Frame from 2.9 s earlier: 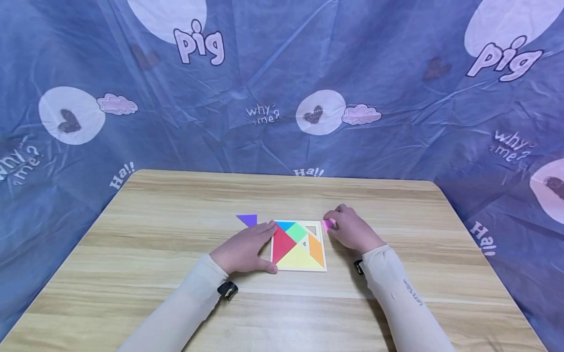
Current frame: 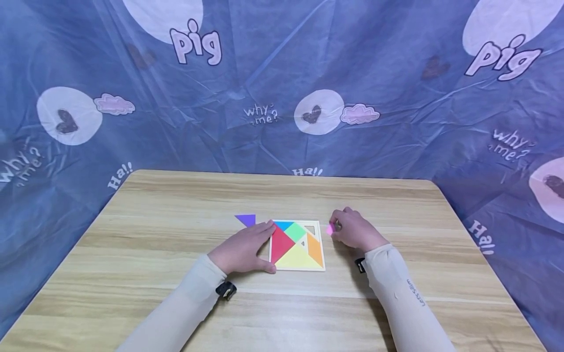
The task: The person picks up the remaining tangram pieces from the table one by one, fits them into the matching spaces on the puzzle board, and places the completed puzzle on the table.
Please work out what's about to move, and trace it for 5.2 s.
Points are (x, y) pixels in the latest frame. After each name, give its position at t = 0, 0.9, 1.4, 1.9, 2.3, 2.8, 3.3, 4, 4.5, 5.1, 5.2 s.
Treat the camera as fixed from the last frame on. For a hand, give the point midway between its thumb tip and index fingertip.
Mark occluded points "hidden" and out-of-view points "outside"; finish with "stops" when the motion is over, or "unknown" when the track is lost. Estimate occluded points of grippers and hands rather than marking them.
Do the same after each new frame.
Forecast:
small pink triangle tangram piece: (330, 230) (333, 229) (334, 229) (332, 231) (332, 235) (334, 231) (324, 224) (307, 233) (302, 240) stops
right hand: (338, 232) (340, 231) (339, 232) (337, 234) (341, 231) (339, 227) (332, 220) (317, 230) (312, 237) stops

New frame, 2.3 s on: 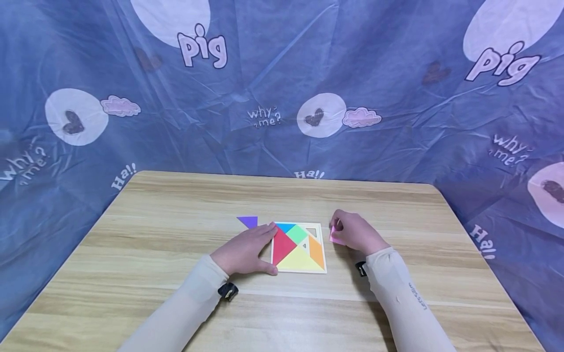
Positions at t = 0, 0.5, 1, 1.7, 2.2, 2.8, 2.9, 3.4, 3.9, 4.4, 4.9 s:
small pink triangle tangram piece: (333, 236) (335, 232) (325, 225) (308, 233) (303, 240) stops
right hand: (342, 232) (340, 227) (333, 221) (318, 230) (313, 237) (312, 240) (312, 240) (313, 240) (313, 241) stops

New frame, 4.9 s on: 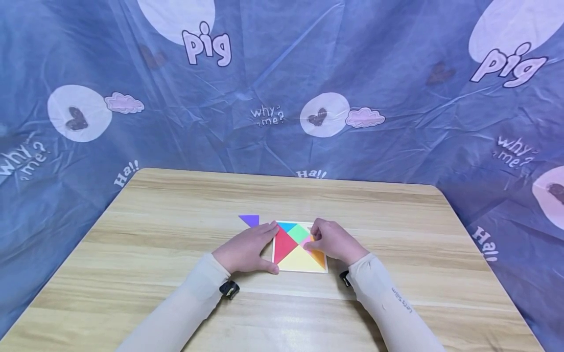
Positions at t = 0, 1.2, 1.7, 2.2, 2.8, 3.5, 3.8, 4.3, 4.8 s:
purple triangle tangram piece: (252, 220) (252, 220) (252, 220) (257, 219) (254, 212) (263, 210) (269, 207) (269, 207) (284, 204)
right hand: (315, 245) (323, 228) (327, 225) (320, 225) (270, 225) (275, 224) (281, 220) (281, 219) (295, 213)

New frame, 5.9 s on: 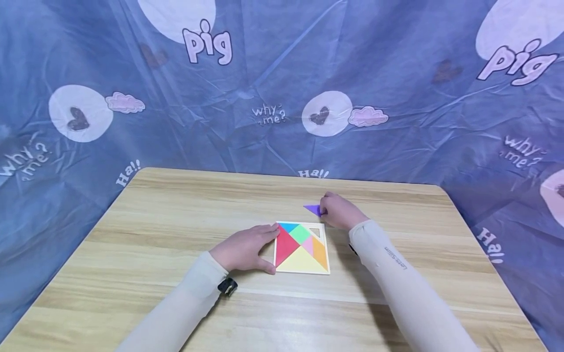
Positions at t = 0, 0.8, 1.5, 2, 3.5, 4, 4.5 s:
purple triangle tangram piece: (315, 210) (334, 217) (337, 223) (336, 222) (315, 229) stops
right hand: (328, 217) (346, 223) (347, 221) (347, 220) (323, 228) (325, 229) (324, 234)

